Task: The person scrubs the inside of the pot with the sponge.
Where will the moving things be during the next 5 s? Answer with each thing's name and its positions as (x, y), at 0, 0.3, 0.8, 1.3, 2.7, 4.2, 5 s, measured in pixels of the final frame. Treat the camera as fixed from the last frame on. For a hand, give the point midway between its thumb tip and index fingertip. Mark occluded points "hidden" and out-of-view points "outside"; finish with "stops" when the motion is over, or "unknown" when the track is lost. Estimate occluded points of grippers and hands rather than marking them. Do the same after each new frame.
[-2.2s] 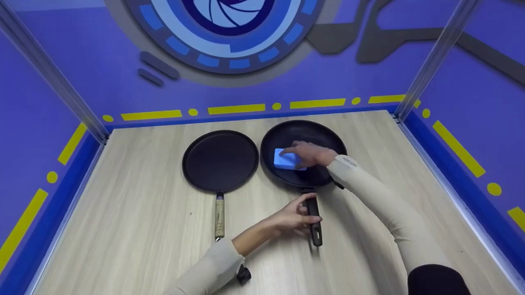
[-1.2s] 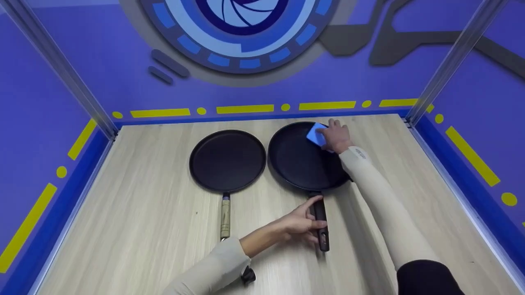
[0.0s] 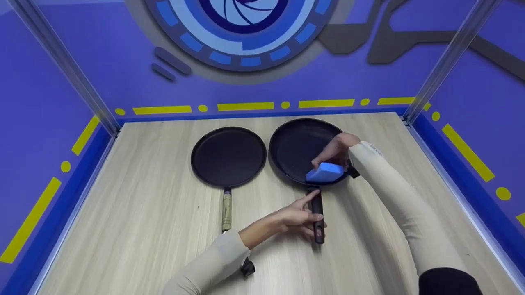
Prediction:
blue sponge: (325, 172) (309, 172) (284, 157) (288, 137) (334, 135) (290, 162) (293, 147)
right hand: (321, 173) (308, 173) (288, 156) (290, 134) (338, 144) (291, 166) (294, 152)

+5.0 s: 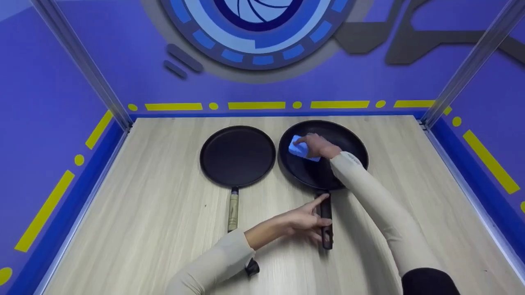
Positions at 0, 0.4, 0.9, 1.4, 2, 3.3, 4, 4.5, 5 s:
blue sponge: (304, 148) (308, 167) (311, 170) (300, 152) (328, 141) (300, 156) (309, 149) (323, 145) (307, 170)
right hand: (304, 154) (309, 173) (313, 176) (301, 155) (329, 145) (302, 161) (311, 154) (323, 150) (309, 177)

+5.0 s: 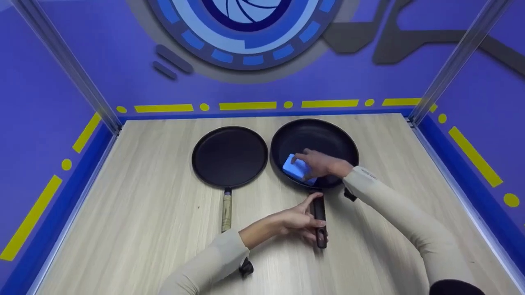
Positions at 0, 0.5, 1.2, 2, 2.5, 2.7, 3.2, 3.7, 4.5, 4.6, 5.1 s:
blue sponge: (299, 169) (300, 164) (324, 144) (303, 170) (327, 148) (326, 154) (306, 168) (294, 166) (329, 160) (330, 154) (325, 143)
right hand: (301, 176) (300, 171) (325, 148) (305, 176) (329, 153) (329, 157) (309, 173) (296, 172) (335, 165) (334, 160) (327, 147)

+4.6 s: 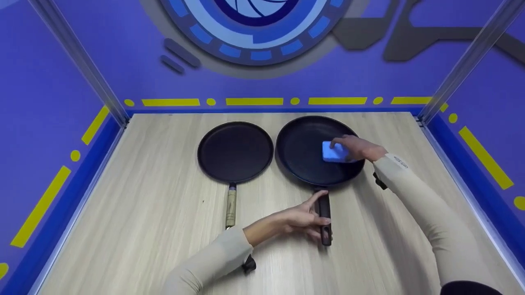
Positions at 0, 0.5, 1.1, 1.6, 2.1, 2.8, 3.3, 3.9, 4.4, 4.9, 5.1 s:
blue sponge: (336, 152) (332, 141) (334, 164) (298, 164) (299, 136) (337, 136) (348, 164) (330, 177) (298, 167) (295, 138) (304, 133)
right hand: (340, 158) (334, 145) (332, 161) (296, 164) (300, 141) (336, 141) (344, 167) (324, 180) (296, 166) (295, 140) (302, 136)

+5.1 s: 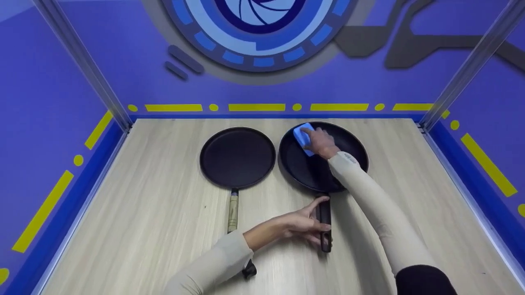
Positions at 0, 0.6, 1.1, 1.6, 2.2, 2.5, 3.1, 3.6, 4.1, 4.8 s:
blue sponge: (306, 138) (338, 143) (350, 158) (335, 170) (303, 169) (301, 158) (322, 143) (334, 150) (303, 149) (310, 175)
right hand: (304, 141) (337, 148) (347, 160) (333, 166) (303, 173) (302, 164) (323, 147) (334, 152) (304, 152) (314, 180)

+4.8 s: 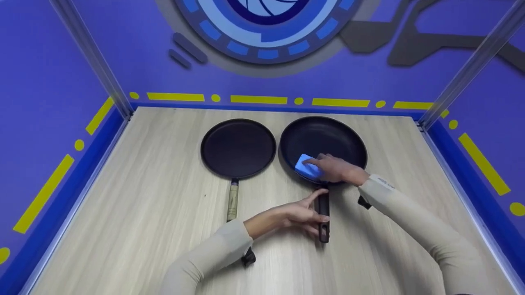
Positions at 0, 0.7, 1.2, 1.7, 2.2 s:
blue sponge: (310, 168) (336, 162) (360, 153) (384, 152) (391, 160)
right hand: (313, 173) (340, 170) (364, 159) (387, 155) (394, 162)

